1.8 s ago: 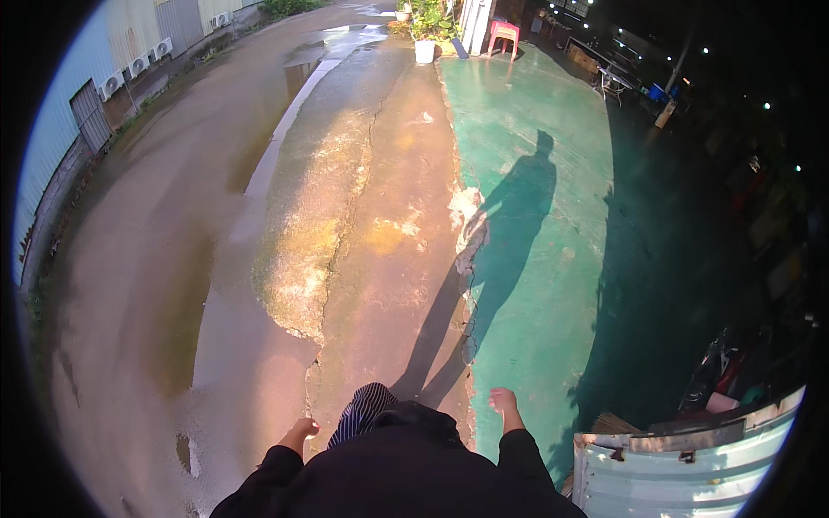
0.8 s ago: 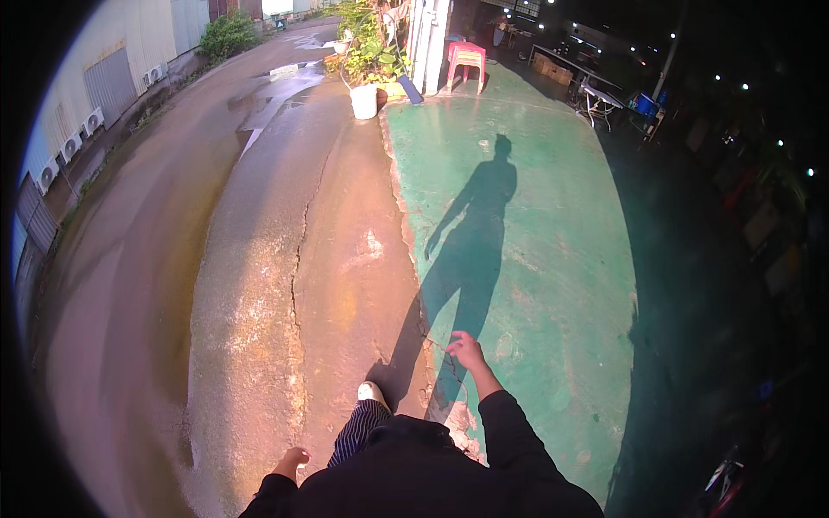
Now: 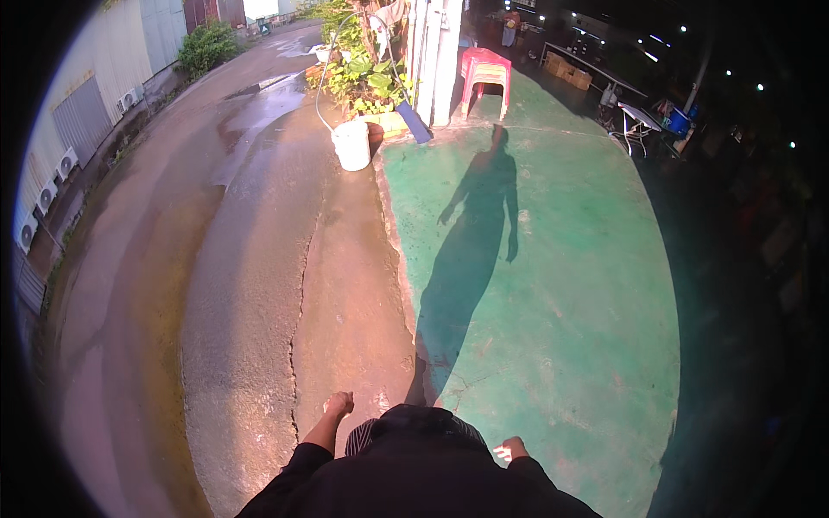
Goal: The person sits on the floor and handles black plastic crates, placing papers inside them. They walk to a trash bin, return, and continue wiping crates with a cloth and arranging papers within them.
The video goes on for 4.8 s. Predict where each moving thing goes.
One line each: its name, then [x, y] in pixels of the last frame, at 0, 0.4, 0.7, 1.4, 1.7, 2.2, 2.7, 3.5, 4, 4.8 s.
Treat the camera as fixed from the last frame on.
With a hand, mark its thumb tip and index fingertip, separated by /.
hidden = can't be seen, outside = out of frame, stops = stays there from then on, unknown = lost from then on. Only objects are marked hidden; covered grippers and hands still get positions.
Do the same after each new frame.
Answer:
gray-brown cloth: [386, 17] [386, 17] [386, 17] [386, 17] [386, 17] outside [463, 13] [573, 72] [606, 86] [600, 78]
left hand: [346, 394]/[341, 400] [328, 317]/[325, 316] [371, 178]/[379, 167] [404, 29]/[404, 29] [394, 22]/[392, 22] outside unknown
right hand: [491, 446]/[493, 445] [463, 230]/[465, 227] [478, 287]/[482, 291] [500, 100]/[499, 99] [499, 135]/[497, 137] [497, 114]/[497, 116] [519, 134]/[519, 135] [578, 76]/[578, 74] [611, 85]/[611, 87] [607, 75]/[605, 75]

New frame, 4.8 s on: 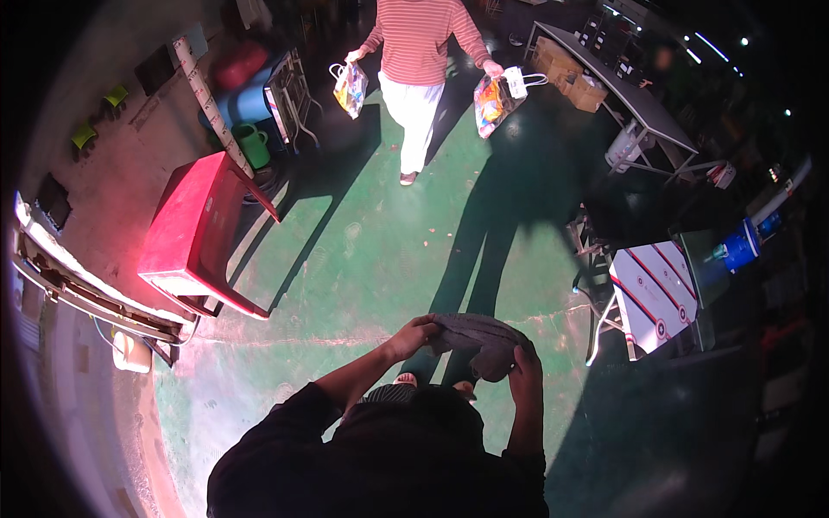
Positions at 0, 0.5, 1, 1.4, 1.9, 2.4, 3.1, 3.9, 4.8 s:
gray-brown cloth: [478, 342] [456, 325] [447, 360] [537, 330] [639, 299] [662, 353] [674, 392] [673, 513] hidden
clear gift bag of snacks: [495, 102] [495, 102] [552, 230] [678, 314] [708, 308] [695, 353] [689, 446] outside hidden
left hand: [438, 325]/[448, 320] [450, 303]/[460, 308] [458, 330]/[467, 327] [554, 316]/[552, 319] [660, 301]/[662, 302] [676, 361]/[674, 365] [687, 395]/[683, 395] outside unknown
right hand: [515, 349]/[511, 336] [524, 233]/[543, 220] [585, 254]/[577, 248] [673, 354]/[663, 343] [661, 378]/[658, 372] [641, 412]/[638, 419] [655, 458]/[649, 458] outside unknown

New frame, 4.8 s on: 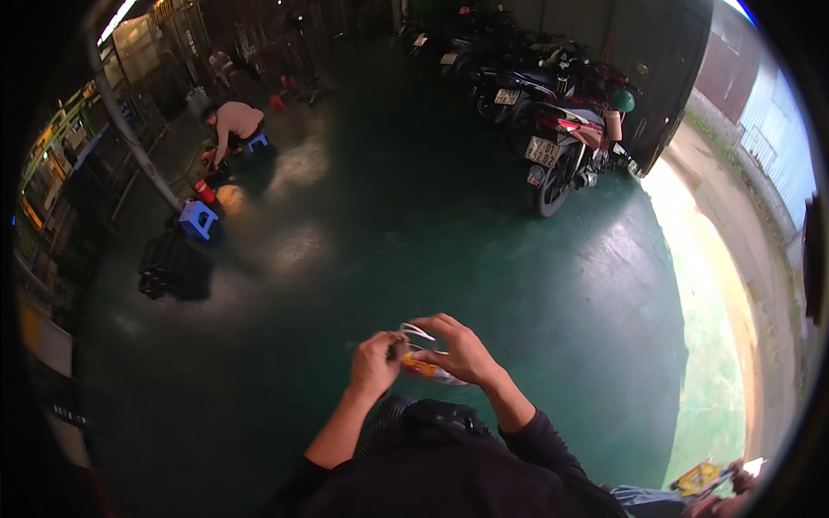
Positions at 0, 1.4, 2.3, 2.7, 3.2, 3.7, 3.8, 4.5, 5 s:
gray-brown cloth: [392, 352] [374, 77] [369, 37] [392, 26] [401, 20] [421, 9] [426, 9] [465, 8] [489, 10]
clear gift bag of snacks: [425, 361] [423, 44] [398, 19] [408, 13] [433, 2] [458, 2] [462, 1] [471, 6] [473, 6]
left hand: [407, 344]/[405, 341] [371, 71]/[377, 75] [369, 34]/[369, 35] [395, 24]/[396, 25] [404, 17]/[403, 19] [426, 9]/[428, 9] [431, 8]/[434, 8] [472, 6]/[473, 6] [493, 13]/[496, 10]
right hand: [423, 353]/[424, 327] [433, 40]/[436, 41] [403, 18]/[405, 19] [410, 13]/[412, 14] outside outside outside [474, 3]/[476, 3] [475, 4]/[476, 4]

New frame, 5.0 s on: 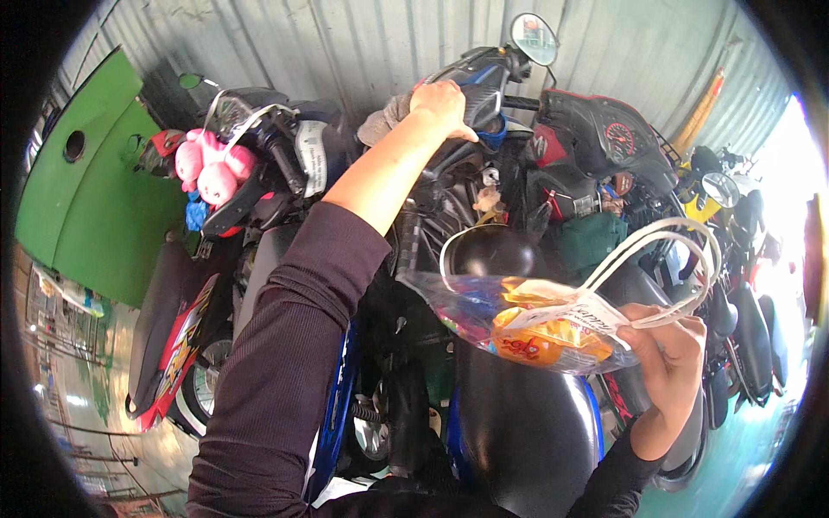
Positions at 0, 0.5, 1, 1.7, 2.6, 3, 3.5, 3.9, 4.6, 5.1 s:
gray-brown cloth: [385, 123] [410, 122] [398, 130] [294, 274] [404, 298] [400, 334] [401, 354] [380, 348] [376, 343] [412, 496]
clear gift bag of snacks: [531, 322] [563, 281] [554, 278] [474, 234] [475, 185] [445, 227] [447, 253] [432, 259] [446, 255] [453, 268]
black scooter side mirror: [471, 104] [474, 101] [464, 82] [429, 69] [429, 69] [429, 69] [429, 69] [429, 69] [475, 94] hidden
left hand: [471, 141]/[447, 95] [468, 131]/[446, 98] [459, 115]/[427, 71] [324, 265]/[352, 193] [417, 204]/[429, 221] [409, 268]/[417, 280] [404, 294]/[411, 307] [390, 298]/[394, 307] [388, 298]/[391, 300] [407, 470]/[421, 465]
right hand: [625, 331]/[627, 319] [647, 277]/[647, 267] [633, 274]/[634, 262] [528, 144]/[527, 149] [468, 70]/[465, 80] [444, 136]/[446, 146] [448, 161]/[452, 169] [434, 78]/[468, 46] [476, 94]/[515, 75] [420, 501]/[415, 489]

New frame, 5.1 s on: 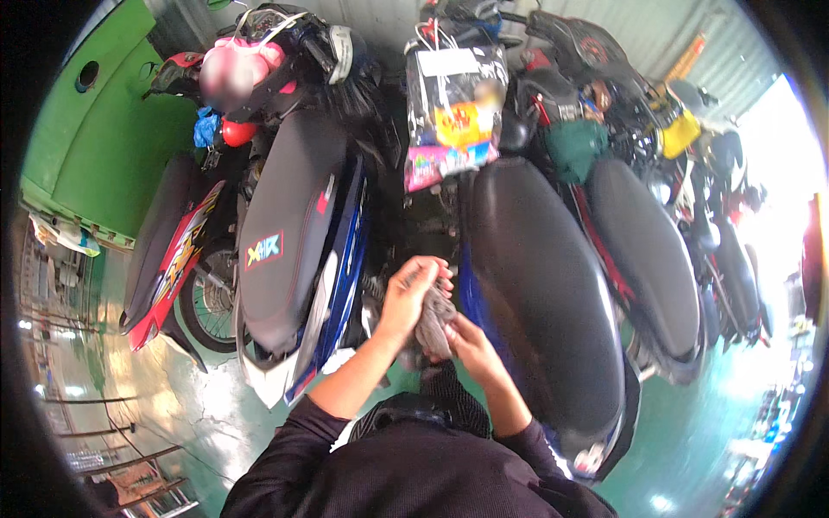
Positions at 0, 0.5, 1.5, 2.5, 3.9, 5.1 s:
gray-brown cloth: [434, 317] [470, 464] [692, 483] [721, 480] hidden hidden
left hand: [432, 264]/[443, 266] [469, 448]/[479, 439] [698, 469]/[691, 476] [725, 474]/[724, 473] unknown
right hand: [442, 328]/[434, 321] [446, 507]/[459, 491] [693, 495]/[693, 491] [711, 483]/[711, 481] outside unknown

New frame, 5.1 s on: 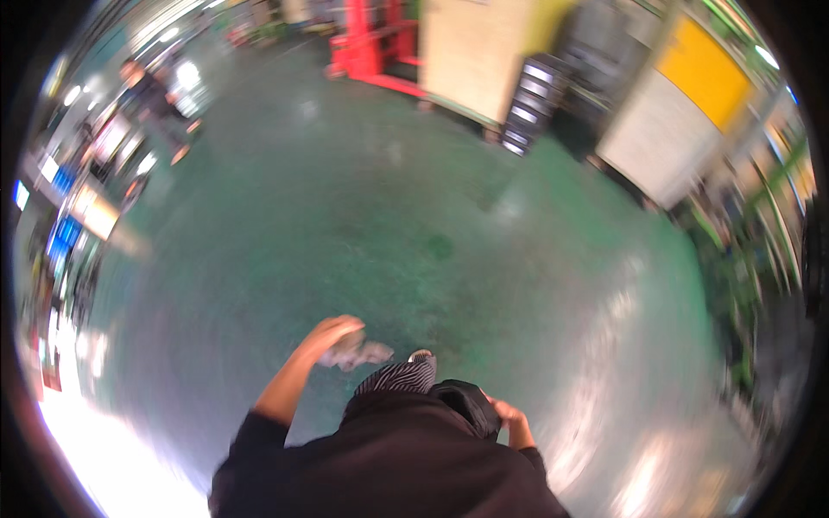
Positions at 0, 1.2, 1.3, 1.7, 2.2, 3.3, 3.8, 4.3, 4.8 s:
gray-brown cloth: [354, 351] [556, 113] [556, 108] [524, 107] [526, 109] hidden [501, 208] [513, 187] [534, 206]
black plastic crate with handwritten paper: [544, 73] [544, 73] [544, 73] [544, 73] [539, 73] [501, 164] [509, 155] [492, 147] [490, 208]
black plastic crate with plain liner: [536, 92] [536, 92] [536, 92] [536, 92] [539, 96] hidden hidden [508, 161] [508, 161]
left hand: [342, 325]/[344, 332] [552, 106]/[551, 111] [550, 99]/[550, 105] [529, 93]/[524, 99] [528, 88]/[515, 93] [490, 204]/[490, 205] [496, 197]/[492, 199] [503, 180]/[498, 184] [528, 203]/[527, 206]
right hand: [471, 394]/[461, 394] [605, 160]/[600, 165] [608, 168]/[604, 174] [560, 81]/[557, 85] [550, 75]/[545, 75] [512, 152]/[506, 156] [519, 128]/[511, 136] [507, 113]/[501, 108] [475, 201]/[469, 201]

